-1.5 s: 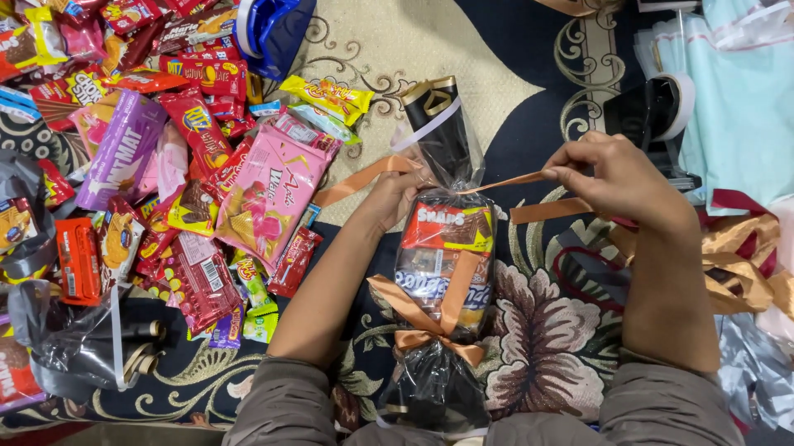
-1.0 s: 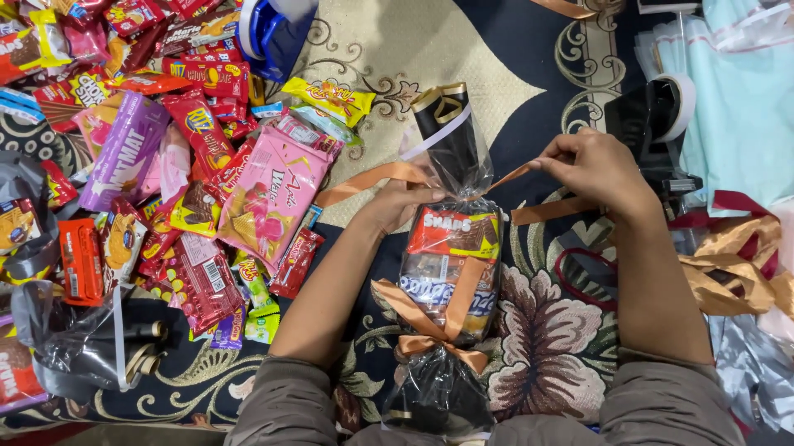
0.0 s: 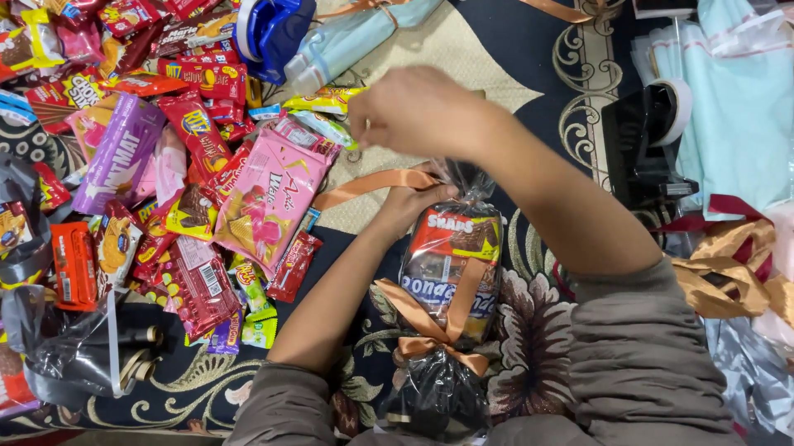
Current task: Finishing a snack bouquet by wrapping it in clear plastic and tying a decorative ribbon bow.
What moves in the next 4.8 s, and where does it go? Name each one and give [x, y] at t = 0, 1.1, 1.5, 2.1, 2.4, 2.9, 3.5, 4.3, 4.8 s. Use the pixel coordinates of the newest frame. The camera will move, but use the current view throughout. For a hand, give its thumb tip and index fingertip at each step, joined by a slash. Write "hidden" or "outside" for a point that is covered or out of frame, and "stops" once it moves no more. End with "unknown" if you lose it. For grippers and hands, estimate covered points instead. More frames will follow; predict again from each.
snack bouquet in clear and black wrap: [450, 264] [463, 276] [469, 263] [455, 260] stops
orange satin ribbon: [444, 186] [490, 203] [472, 178] [465, 202] [485, 195] [492, 203] [478, 198] [458, 192] [487, 190]
left hand: [455, 190]/[449, 184] [474, 236]/[475, 184] [473, 141]/[465, 166] [403, 207]/[418, 193] [483, 179]/[473, 206] [486, 173]/[470, 196] [406, 206]/[402, 216] [355, 212]/[368, 205] [409, 235]/[438, 243]
right hand: [365, 138]/[365, 140] [470, 217]/[470, 209] [493, 190]/[502, 179] [524, 223]/[523, 213] [530, 235]/[541, 233] [531, 245]/[518, 238] [560, 224]/[527, 226] [538, 189]/[542, 200] [545, 193]/[531, 218]

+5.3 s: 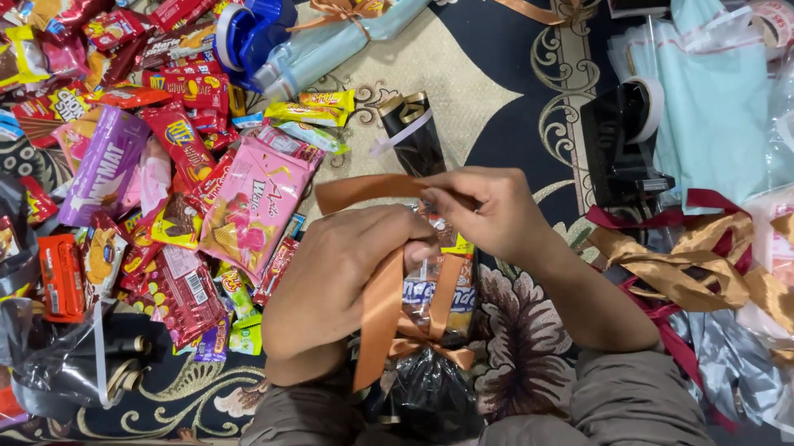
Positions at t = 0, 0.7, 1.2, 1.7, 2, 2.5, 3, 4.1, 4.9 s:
snack bouquet in clear and black wrap: [437, 265] [437, 265] [437, 265] [437, 265] [437, 265] [437, 265] [437, 265] [422, 259] [426, 257]
orange satin ribbon: [418, 193] [433, 220] [423, 207] [419, 191] [403, 178] [407, 198] [427, 200] [418, 189] [418, 189]
left hand: [431, 259]/[432, 238] [432, 211]/[448, 201] [430, 180]/[430, 193] [422, 163]/[429, 200] [433, 191]/[432, 170] [332, 169]/[336, 186] [309, 189]/[308, 198] [408, 160]/[366, 140] [410, 129]/[377, 115]
right hand: [429, 195]/[417, 185] [457, 202]/[450, 215] [458, 209]/[446, 218] [456, 171]/[428, 172] [447, 189]/[420, 193] [503, 215]/[453, 229] [548, 191]/[530, 208] [437, 144]/[435, 125] [434, 135]/[433, 136]

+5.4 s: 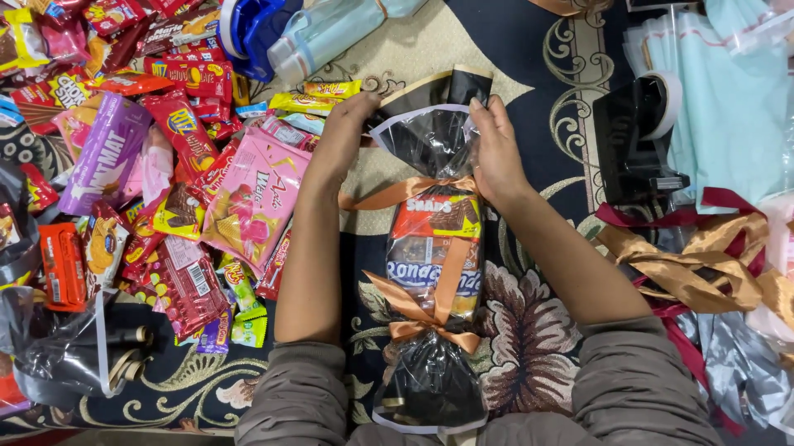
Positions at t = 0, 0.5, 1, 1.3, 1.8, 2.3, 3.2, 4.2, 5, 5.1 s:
left hand: [377, 99]/[383, 102] [437, 131]/[432, 117] [431, 126]/[430, 127] [428, 128]/[429, 135] [410, 127]/[394, 155] [427, 158]/[420, 170] [438, 160]/[432, 166] [428, 167]/[409, 176] [414, 188]/[422, 190] [415, 188]/[422, 188]
right hand: [467, 98]/[463, 107] [490, 92]/[482, 114] [432, 144]/[449, 115] [435, 130]/[439, 124] [435, 122]/[449, 109] [438, 155]/[440, 160] [432, 152]/[452, 150] [441, 183]/[435, 176] [446, 193]/[443, 187] [447, 189]/[444, 183]

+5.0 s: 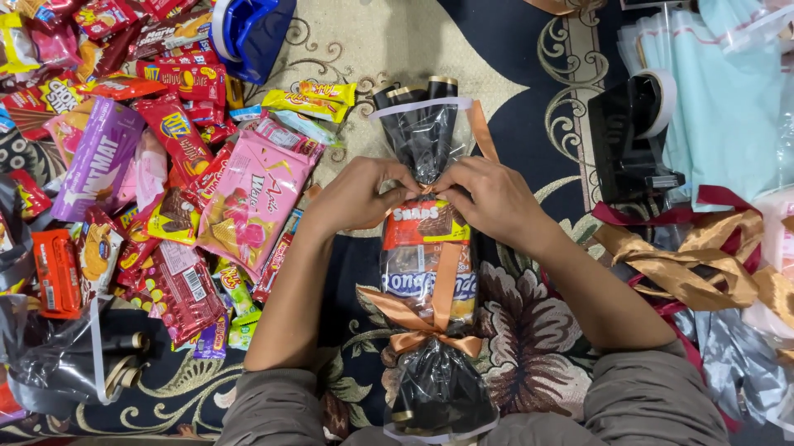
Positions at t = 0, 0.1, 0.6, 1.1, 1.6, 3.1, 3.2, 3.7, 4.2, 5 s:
snack bouquet in clear and black wrap: [428, 253] [428, 252] [427, 252] [427, 252] [427, 252] [428, 251] [427, 242] stops
orange satin ribbon: [427, 190] [427, 188] [427, 185] [430, 186] [428, 187] [431, 179] [433, 172] stops
left hand: [412, 191]/[420, 192] [412, 190]/[420, 190] [406, 185]/[413, 185] [398, 184]/[396, 186] [406, 189]/[404, 188] [419, 179]/[415, 182] [418, 172]/[416, 178] [361, 189]/[394, 151] [373, 190]/[391, 147] [360, 219]/[376, 170]
right hand: [444, 194]/[441, 189] [445, 191]/[441, 185] [447, 190]/[446, 186] [466, 185]/[472, 187] [453, 198]/[455, 199] [448, 178]/[449, 175] [448, 171]/[452, 169] [476, 203]/[460, 164] [491, 212]/[469, 160] [487, 212]/[471, 166]

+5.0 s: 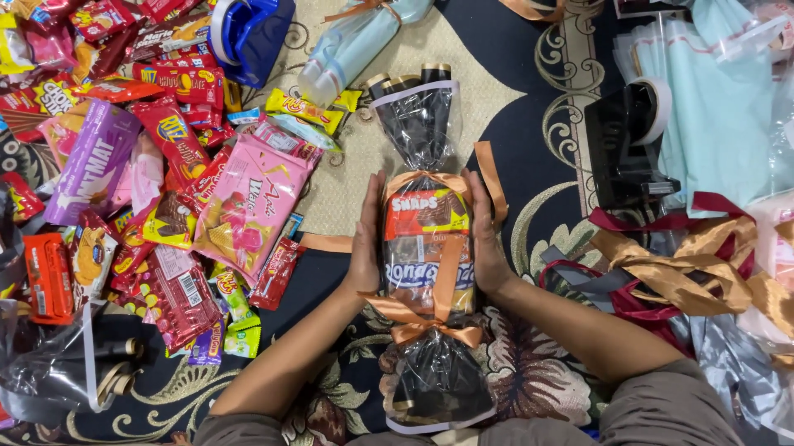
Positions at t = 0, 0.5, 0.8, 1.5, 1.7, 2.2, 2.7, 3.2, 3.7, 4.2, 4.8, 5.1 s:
orange satin ribbon: [427, 175] [427, 175] [427, 170] [429, 172] [429, 172] [432, 170] [437, 153] [441, 151] stops
left hand: [359, 223]/[375, 175] [379, 206]/[386, 171] [415, 175]/[411, 174] [410, 176]/[400, 184] [406, 171]/[395, 186] [421, 175]/[422, 171] [428, 145]/[428, 145] [437, 141]/[429, 139] [442, 153]/[446, 137] [434, 149]/[432, 142] [434, 149]/[431, 133] [437, 153]/[435, 141]
right hand: [486, 217]/[470, 171] [480, 197]/[460, 171] [449, 175]/[449, 168] [454, 169]/[459, 172] [478, 165]/[483, 178] [454, 170]/[452, 163] [450, 150]/[446, 145] [450, 144]/[447, 137] [441, 150]/[444, 148] [454, 138]/[450, 142] [451, 149]/[454, 134] [445, 160]/[446, 129]

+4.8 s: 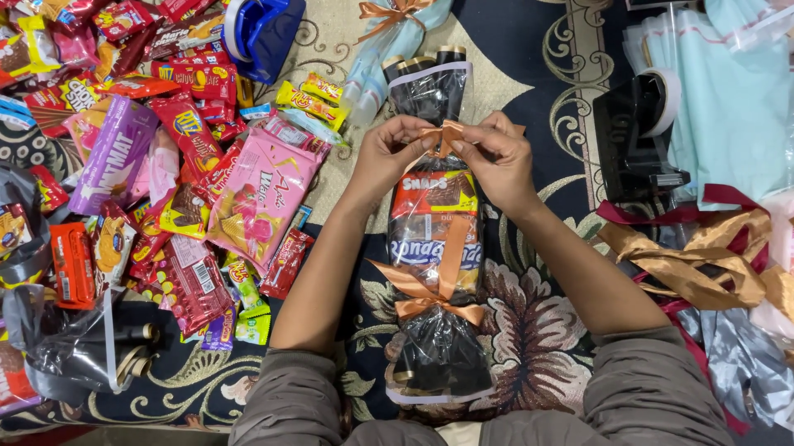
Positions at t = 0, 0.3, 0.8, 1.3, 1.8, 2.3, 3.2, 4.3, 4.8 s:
left hand: [438, 141]/[436, 125] [442, 146]/[440, 134] [438, 138]/[438, 131] [443, 147]/[443, 139] [452, 150]/[453, 130] [442, 149]/[443, 147] [444, 142]/[450, 133] [437, 150]/[436, 149] [441, 153]/[436, 154]
right hand: [456, 142]/[459, 127] [450, 153]/[452, 122] [451, 158]/[445, 138] [437, 156]/[442, 136] [445, 143]/[451, 137] [450, 134]/[449, 130] [449, 145]/[443, 134] [449, 142]/[450, 126] [454, 138]/[450, 132]

